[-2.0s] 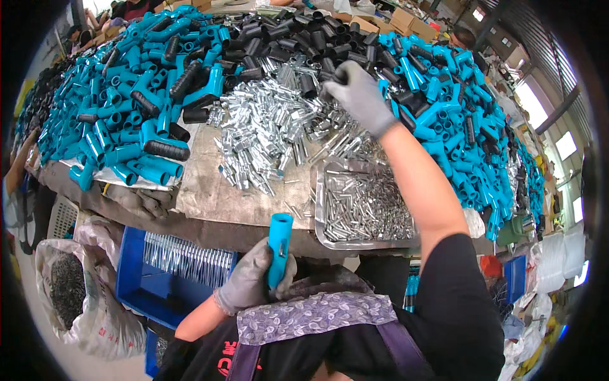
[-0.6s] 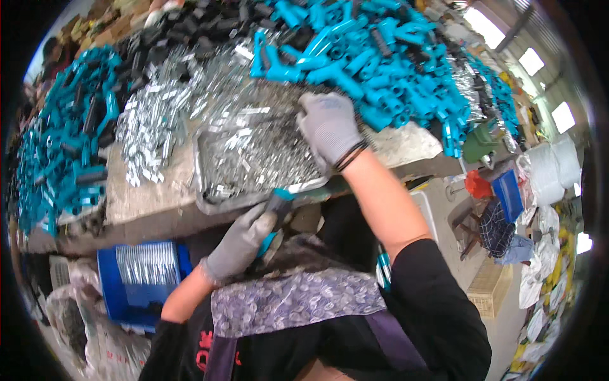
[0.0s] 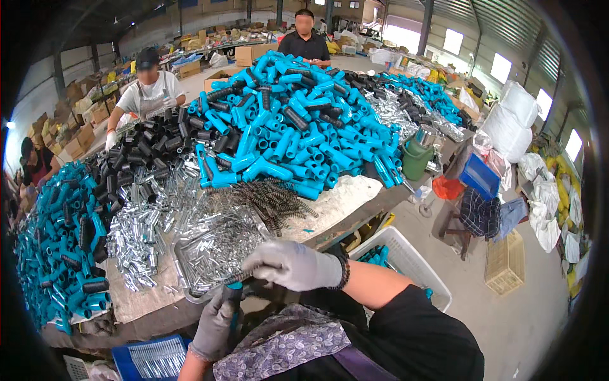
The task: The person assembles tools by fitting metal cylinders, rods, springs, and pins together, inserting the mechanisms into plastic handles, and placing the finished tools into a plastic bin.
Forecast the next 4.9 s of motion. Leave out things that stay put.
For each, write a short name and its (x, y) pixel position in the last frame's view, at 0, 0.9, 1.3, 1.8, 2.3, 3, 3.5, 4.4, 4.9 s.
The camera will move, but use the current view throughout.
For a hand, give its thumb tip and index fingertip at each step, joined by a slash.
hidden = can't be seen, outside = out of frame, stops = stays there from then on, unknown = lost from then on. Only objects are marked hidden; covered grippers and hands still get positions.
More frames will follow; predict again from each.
teal plastic sleeve with metal barrel: (234, 314) (244, 313) (239, 310) (199, 307) (189, 299) hidden hidden hidden hidden
black grip sleeve: (233, 295) (235, 311) (236, 317) (200, 309) (189, 303) (233, 327) (242, 317) (243, 326) (243, 331)
dark coil spring: (244, 275) (285, 313) (242, 302) (196, 294) (192, 286) hidden hidden hidden hidden
teal pistol-grip handle: hidden hidden hidden (214, 183) (214, 170) (232, 283) (264, 272) (268, 292) (268, 304)
left hand: (230, 300)/(239, 297) (251, 326)/(249, 314) (245, 326)/(239, 309) (204, 319)/(206, 307) (191, 312)/(198, 303) (235, 341)/(242, 322) (250, 330)/(239, 319) (255, 341)/(251, 321) (256, 340)/(259, 329)
right hand: (259, 270)/(248, 262) (284, 324)/(286, 314) (278, 277)/(276, 266) (242, 185)/(241, 176) (214, 172)/(212, 153) (255, 293)/(227, 264) (280, 293)/(260, 248) (291, 285)/(262, 281) (270, 275)/(243, 266)

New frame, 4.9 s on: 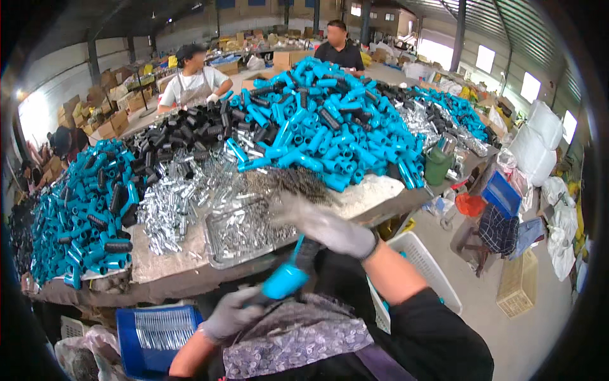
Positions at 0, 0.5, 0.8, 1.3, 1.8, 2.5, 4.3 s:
teal plastic sleeve with metal barrel: hidden (277, 315) (242, 318) (175, 325) (207, 305) (214, 299) (236, 311)
black grip sleeve: (259, 299) (270, 297) (241, 303) (156, 336) (182, 311) (190, 302) (200, 312)
teal pistol-grip handle: (287, 276) (281, 264) (219, 263) (140, 350) (161, 321) (170, 310) (156, 311)
metal nozzle tip: hidden hidden hidden (189, 228) (259, 291) (262, 292) (293, 303)
left hand: (270, 308)/(274, 300) (280, 304)/(287, 294) (260, 319)/(259, 309) (190, 316)/(196, 302) (226, 298)/(237, 282) (232, 291)/(246, 283) (260, 308)/(262, 304)
right hand: (296, 233)/(273, 225) (280, 280)/(251, 242) (189, 244)/(188, 240) (194, 237)/(187, 228) (260, 298)/(249, 285) (270, 303)/(262, 290) (282, 289)/(283, 310)

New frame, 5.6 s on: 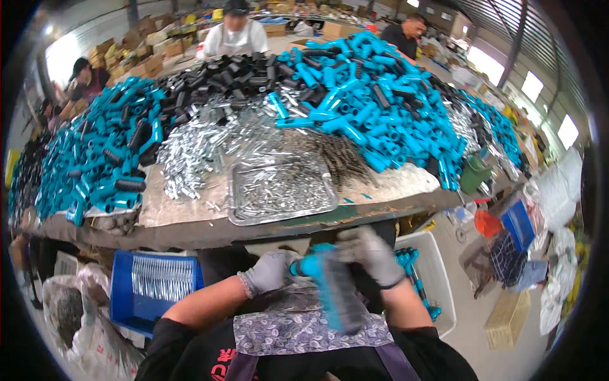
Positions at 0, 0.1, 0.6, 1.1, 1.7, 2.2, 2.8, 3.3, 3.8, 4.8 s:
teal plastic sleeve with metal barrel: (296, 269) (298, 268) (307, 258) hidden hidden hidden (392, 283) (419, 287) hidden hidden
black grip sleeve: (312, 271) (318, 271) (318, 256) hidden hidden hidden (425, 281) (415, 276) hidden hidden
teal pistol-grip handle: (330, 281) (360, 278) (342, 261) (332, 266) hidden hidden (480, 278) (415, 260) hidden hidden
left hand: (303, 277)/(300, 271) (293, 271)/(288, 269) (303, 277)/(303, 269) (294, 268)/(296, 258) (310, 242)/(313, 232) (315, 203)/(317, 202) (363, 276)/(362, 272) (321, 253)/(320, 254) (321, 265)/(320, 260) (229, 141)/(228, 139)
right hand: (356, 241)/(339, 237) (365, 246)/(350, 242) (328, 248)/(335, 245) (314, 252)/(313, 240) (313, 272)/(319, 270) (304, 269)/(308, 269) (458, 280)/(446, 259) (421, 283)/(425, 279) (422, 272)/(429, 269) (278, 122)/(276, 118)

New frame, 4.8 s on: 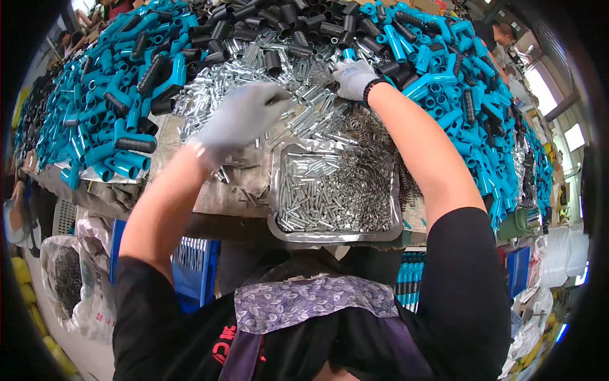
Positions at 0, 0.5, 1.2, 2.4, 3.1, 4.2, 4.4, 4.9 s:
short metal cylinder: hidden hidden (329, 218) (322, 271) (333, 284) hidden hidden hidden
slotted metal tube: hidden (341, 91) (368, 223) (381, 278) (353, 302) (288, 260) (275, 286) hidden
dark coil spring: hidden hidden hidden hidden hidden (331, 252) (296, 281) hidden
left hand: (282, 110)/(279, 103) (308, 87)/(303, 74) (332, 225)/(344, 197) (326, 279)/(338, 259) (331, 293)/(339, 276) (265, 270)/(265, 262) (269, 299)/(271, 264) (159, 254)/(161, 248)
right hand: (342, 88)/(339, 81) (351, 85)/(349, 80) (426, 237)/(412, 215) (443, 306)/(443, 282) (376, 327)/(374, 320) (356, 253)/(351, 233) (293, 288)/(285, 268) (285, 260)/(281, 237)

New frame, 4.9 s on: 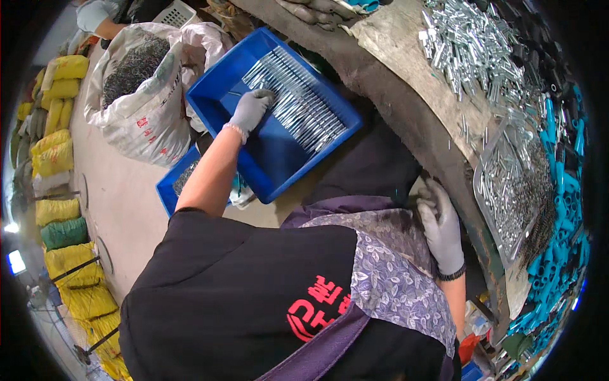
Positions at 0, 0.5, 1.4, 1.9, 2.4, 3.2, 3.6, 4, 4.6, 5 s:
slotted metal tube: hidden hidden (435, 217) (433, 263) (425, 257) (436, 258) (429, 254) (429, 234) (437, 235) (425, 236)
thin metal rod: hidden (259, 63) (422, 238) (452, 278) (450, 272) (448, 265) (441, 260) (441, 237) (452, 238) (437, 243)
teal slotted plastic sleeve: hidden hidden hidden hidden hidden hidden hidden hidden (436, 288) (449, 270)
left hand: (269, 99)/(274, 96) (268, 74)/(264, 74) (403, 233)/(413, 229) (418, 260)/(431, 248) (406, 257)/(421, 245) (422, 257)/(431, 247) (415, 253)/(423, 245) (412, 231)/(418, 226) (424, 223)/(428, 220) (413, 221)/(410, 219)
right hand: (422, 207)/(429, 183) (439, 222)/(440, 210) (416, 241)/(419, 229) (452, 279)/(453, 276) (443, 268)/(443, 265) (456, 266)/(454, 259) (492, 271)/(490, 265) (548, 246)/(550, 240) (418, 298)/(427, 283) (459, 277)/(462, 267)

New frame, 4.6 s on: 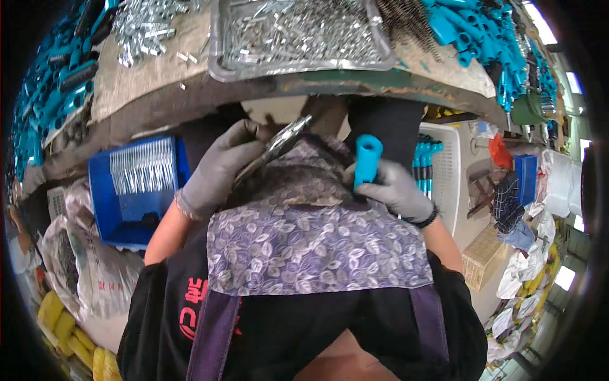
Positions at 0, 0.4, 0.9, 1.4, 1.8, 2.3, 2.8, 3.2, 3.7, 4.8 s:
slotted metal tube: (287, 136) (276, 153) (260, 168) (265, 178) (273, 151) (268, 134) hidden hidden hidden (281, 103)
thin metal rod: (304, 121) (294, 142) hidden hidden hidden hidden hidden hidden hidden hidden
teal slotted plastic sleeve: (366, 162) (347, 140) (303, 150) (302, 163) (266, 155) (264, 140) (268, 145) (276, 148) (270, 113) (288, 96)
left hand: (260, 146)/(264, 139) (247, 159)/(248, 159) (265, 144)/(270, 141) (269, 155)/(277, 147) (270, 162)/(282, 153) (264, 154)/(272, 149) (273, 163)/(276, 152) (263, 171)/(275, 142) (253, 138)/(265, 103) (275, 142)/(270, 89)
right hand: (359, 189)/(354, 168) (363, 134)/(358, 123) (313, 144)/(307, 136) (315, 154)/(309, 148) (275, 120)/(272, 102) (287, 106)/(289, 99) (284, 157)/(284, 152) (292, 142)/(282, 120) (332, 42)/(328, 37) (279, 127)/(293, 107)

